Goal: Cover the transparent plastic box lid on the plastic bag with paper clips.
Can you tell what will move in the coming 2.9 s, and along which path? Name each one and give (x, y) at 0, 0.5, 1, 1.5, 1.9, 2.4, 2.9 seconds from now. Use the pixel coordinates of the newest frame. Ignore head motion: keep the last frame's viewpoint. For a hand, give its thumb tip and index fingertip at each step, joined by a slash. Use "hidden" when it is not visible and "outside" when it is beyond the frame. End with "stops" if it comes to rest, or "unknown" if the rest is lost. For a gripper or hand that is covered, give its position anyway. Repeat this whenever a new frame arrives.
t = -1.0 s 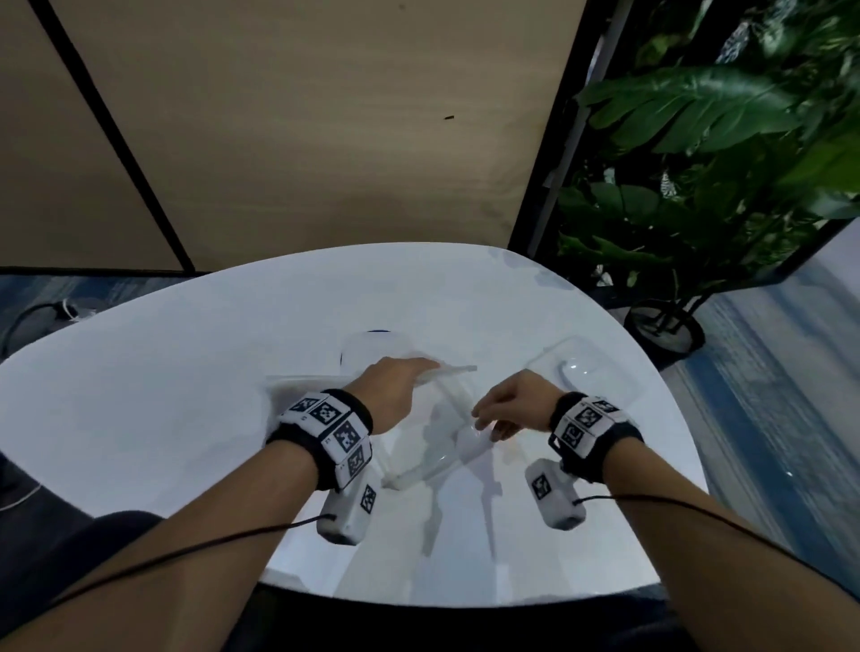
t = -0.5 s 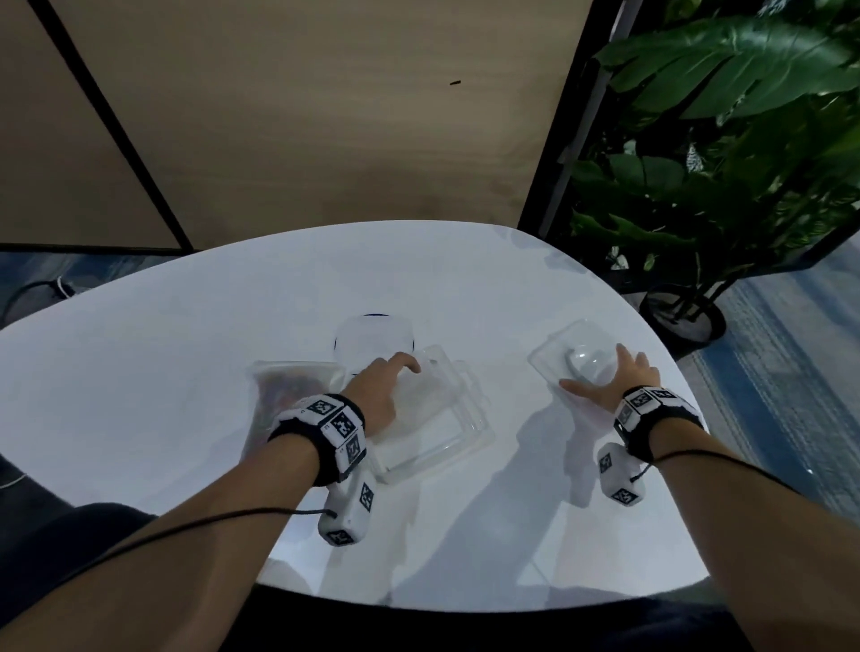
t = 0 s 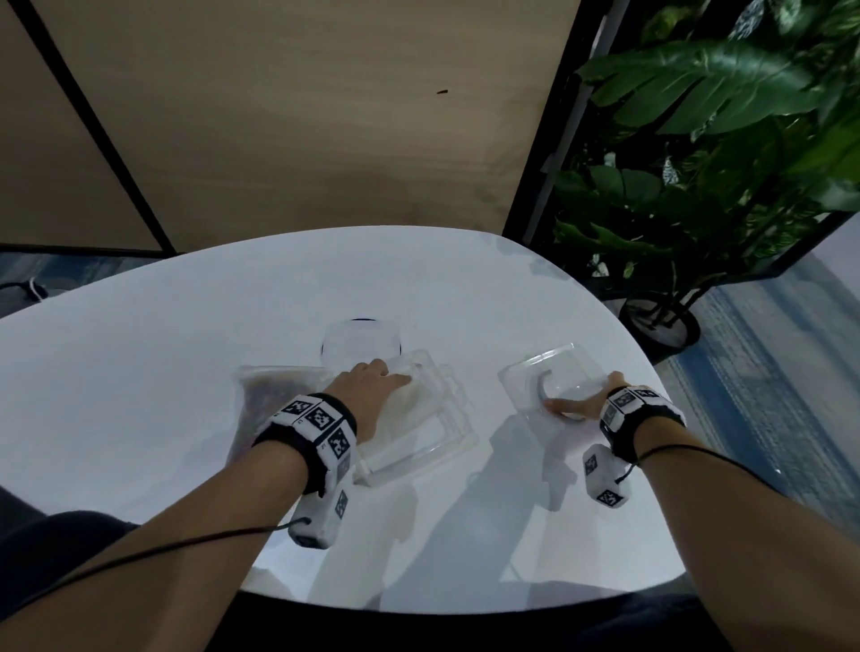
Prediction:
transparent plastic lid with round ring: (554, 386) (425, 316) (350, 393) (361, 415) (364, 417) (360, 429) (364, 423)
transparent plastic box tray: (414, 428) (414, 428) (414, 428) (394, 428) (409, 432) (421, 435) (422, 428)
left hand: (363, 419)/(409, 374) (321, 377)/(320, 376) (317, 421)/(305, 387) (318, 424)/(311, 377) (316, 417)/(311, 392) (322, 438)/(320, 414) (312, 429)/(328, 421)
right hand: (550, 411)/(603, 390) (447, 348)/(477, 315) (357, 442)/(388, 444) (406, 424)/(456, 372) (432, 407)/(436, 395) (436, 432)/(436, 415) (444, 425)/(443, 414)

